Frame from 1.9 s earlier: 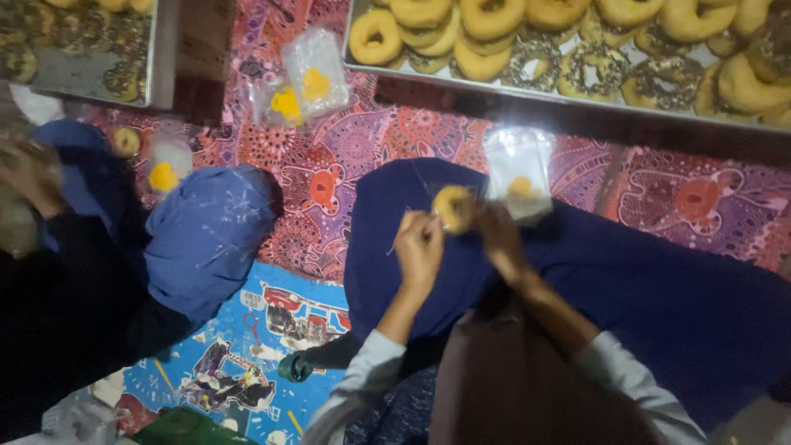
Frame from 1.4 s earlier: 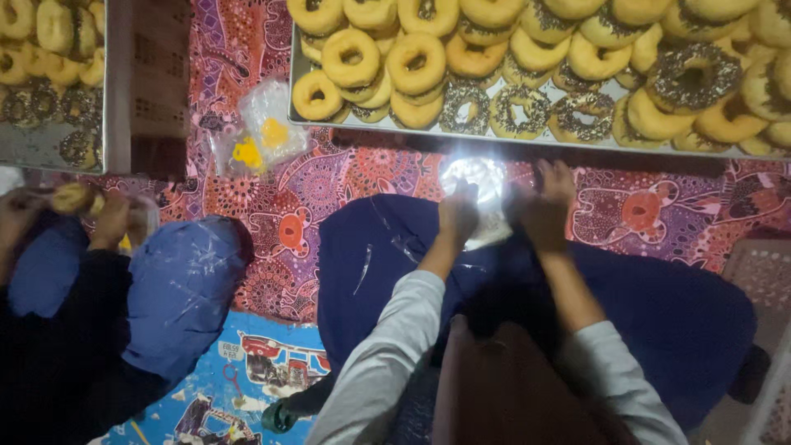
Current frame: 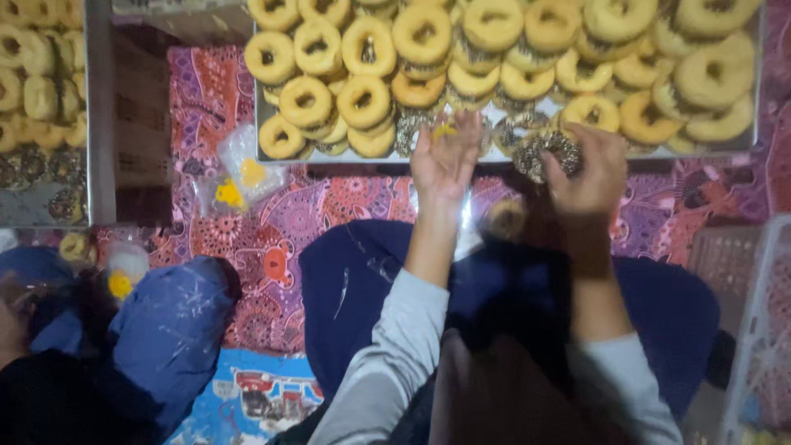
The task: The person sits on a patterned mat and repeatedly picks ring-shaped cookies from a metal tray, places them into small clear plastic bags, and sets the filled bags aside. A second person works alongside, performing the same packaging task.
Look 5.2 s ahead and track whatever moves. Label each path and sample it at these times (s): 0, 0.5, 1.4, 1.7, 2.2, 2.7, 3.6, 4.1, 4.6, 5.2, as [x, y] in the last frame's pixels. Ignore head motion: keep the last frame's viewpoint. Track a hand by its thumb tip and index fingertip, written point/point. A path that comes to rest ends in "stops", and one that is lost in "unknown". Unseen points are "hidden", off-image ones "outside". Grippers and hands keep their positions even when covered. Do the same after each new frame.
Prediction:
ring cookie with sprinkles: [548, 155] [574, 106] [480, 155] [424, 201] [359, 315] [356, 292] [362, 304] [505, 221] hidden hidden
clear bag with yellow logo: [450, 138] [456, 143] [456, 146] [413, 195] [356, 307] [353, 287] [360, 300] [505, 222] hidden hidden
clear bag with yellow logo: hidden hidden hidden hidden [402, 248] [402, 248] [402, 248] [440, 221] [429, 216] [448, 205]
left hand: [422, 126]/[441, 121] [425, 120]/[446, 120] [444, 148]/[477, 120] [453, 256]/[434, 223] [335, 287]/[339, 281] [329, 294]/[332, 283] [329, 310]/[334, 318] [440, 218]/[437, 206] [425, 205]/[406, 183] [436, 176]/[425, 161]
right hand: [548, 158]/[578, 120] [582, 110]/[611, 69] [464, 184]/[481, 138] [444, 230]/[446, 184] [356, 305]/[357, 299] [382, 263]/[373, 250] [371, 281]/[385, 287] [503, 217]/[518, 201] [455, 207]/[457, 202] [478, 210]/[474, 206]

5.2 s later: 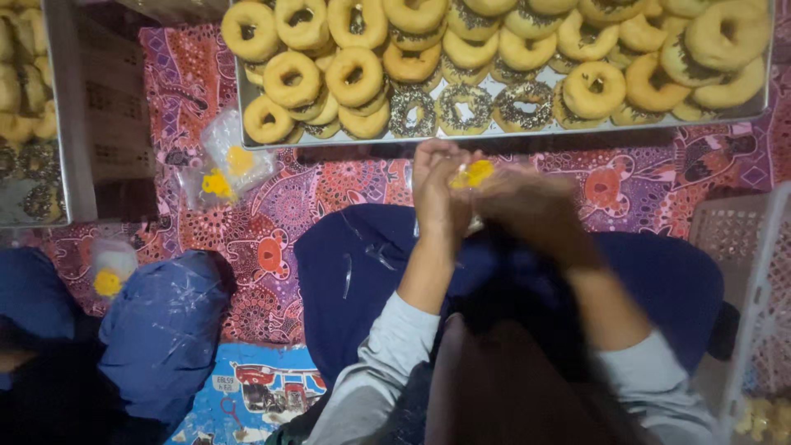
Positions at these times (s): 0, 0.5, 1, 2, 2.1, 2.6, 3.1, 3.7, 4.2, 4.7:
ring cookie with sprinkles: [593, 89] [593, 89] [579, 165] [363, 315] [366, 305] [369, 294] [371, 285] [363, 270] [380, 275] [517, 202]
clear bag with yellow logo: [472, 177] [492, 136] [451, 123] [338, 320] [343, 309] [353, 293] [347, 283] [348, 278] [368, 282] [516, 204]
left hand: [455, 149]/[443, 135] [469, 111]/[466, 101] [412, 119]/[440, 99] [343, 285]/[350, 280] [355, 283]/[362, 273] [360, 292]/[358, 286] [326, 278]/[341, 269] [337, 286]/[339, 288] [356, 299]/[360, 304] [471, 226]/[469, 220]
right hand: [501, 183]/[496, 179] [547, 141]/[542, 124] [544, 164]/[576, 122] [367, 304]/[365, 297] [365, 303]/[355, 291] [397, 289]/[386, 264] [383, 264]/[385, 267] [388, 258]/[391, 258] [414, 273]/[417, 278] [513, 213]/[514, 213]

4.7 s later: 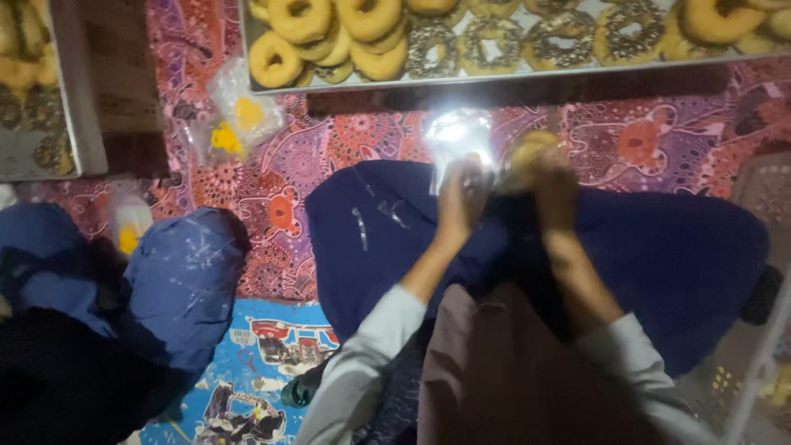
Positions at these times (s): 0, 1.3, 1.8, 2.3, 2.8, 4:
ring cookie with sprinkles: hidden hidden outside outside outside [557, 52]
clear bag with yellow logo: [460, 148] [473, 140] [478, 140] [471, 148] [505, 153] [553, 85]
left hand: [485, 178]/[483, 171] [478, 143]/[483, 138] [475, 141]/[466, 120] [466, 145]/[470, 138] [496, 124]/[492, 116] [504, 63]/[512, 24]

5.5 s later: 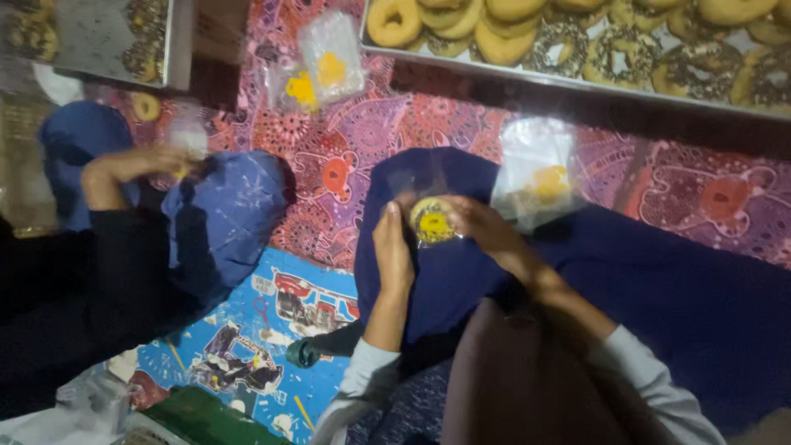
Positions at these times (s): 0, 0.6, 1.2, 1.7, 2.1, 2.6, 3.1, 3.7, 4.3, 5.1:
ring cookie with sprinkles: [433, 220] [482, 201] hidden hidden hidden [650, 195] stops
clear bag with yellow logo: [430, 210] [477, 201] hidden hidden hidden [650, 192] stops
ring cookie with sprinkles: outside outside outside outside outside outside outside [461, 220] [442, 226] [451, 231]
clear bag with yellow logo: [535, 167] [535, 167] [533, 167] [579, 154] [734, 92] [720, 50] [746, 39] [459, 215] [448, 214] [448, 227]
left hand: [404, 203]/[403, 192] [466, 216]/[464, 217] [564, 164]/[562, 161] [588, 143]/[592, 134] [721, 147]/[738, 114] [716, 25]/[711, 11] [744, 62]/[661, 15] [446, 196]/[454, 189] [433, 208]/[435, 199] [418, 222]/[421, 214]
right hand: [450, 213]/[437, 199] [504, 220]/[508, 200] [595, 161]/[618, 142] [633, 147]/[629, 147] [729, 146]/[731, 129] outside [740, 93]/outside [475, 217]/[476, 213] [461, 215]/[456, 180] [465, 197]/[459, 207]

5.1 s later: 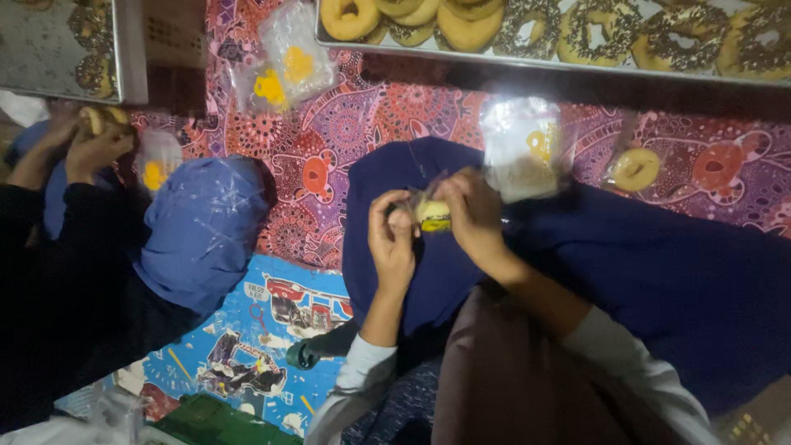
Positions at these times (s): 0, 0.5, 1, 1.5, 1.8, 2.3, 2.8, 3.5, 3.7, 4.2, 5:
ring cookie with sprinkles: [434, 214] [407, 191] [616, 154] [642, 156] stops
clear bag with yellow logo: [433, 210] [402, 185] [616, 154] [643, 154] stops
golden-brown ring cookie: outside outside outside outside outside outside outside outside outside outside [638, 51]
clear bag with yellow logo: [523, 146] [523, 146] [532, 130] [528, 126] [533, 125] [591, 120] [658, 120] [747, 109] outside [729, 5] [695, 47]
left hand: [401, 208]/[404, 199] [374, 210]/[377, 214] [522, 147]/[506, 133] [488, 129]/[479, 121] [515, 126]/[520, 113] [565, 122]/[560, 115] [616, 129]/[615, 84] [651, 107]/[653, 103] [673, 71]/[675, 59] outside [632, 106]/[594, 38]
right hand: [447, 177]/[443, 188] [431, 171]/[437, 172] [629, 140]/[613, 151] [600, 133]/[592, 140] [568, 146]/[560, 150] [592, 142]/[608, 116] [672, 111]/[672, 111] [707, 118]/[714, 106] [750, 115]/[753, 91] outside [617, 104]/[686, 40]

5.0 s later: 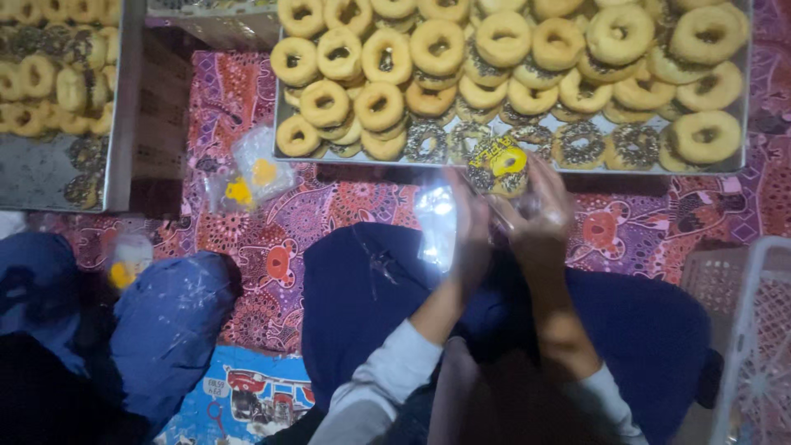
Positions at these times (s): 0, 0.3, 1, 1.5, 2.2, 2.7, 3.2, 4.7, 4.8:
golden-brown ring cookie: [498, 169] [381, 253] [372, 293] [366, 317] [394, 297] [548, 228] [545, 245] hidden hidden
clear bag with yellow logo: [502, 173] [386, 253] [368, 291] [363, 311] [392, 291] [548, 228] [546, 245] hidden hidden
clear bag with yellow logo: [436, 225] [436, 225] [436, 225] [436, 225] [436, 225] [436, 225] [436, 225] [508, 209] [512, 207]
left hand: [499, 205]/[466, 163] [402, 273]/[405, 263] [366, 293]/[372, 286] [321, 292]/[337, 278] [375, 307]/[375, 316] [552, 229]/[543, 221] [524, 238]/[532, 231] [485, 215]/[486, 207] [490, 217]/[489, 211]
right hand: [492, 204]/[522, 163] [422, 264]/[418, 250] [375, 275]/[366, 258] [381, 296]/[372, 286] [417, 293]/[422, 294] [563, 229]/[573, 224] [577, 246]/[581, 246] [537, 236]/[559, 204] [513, 240]/[544, 221]

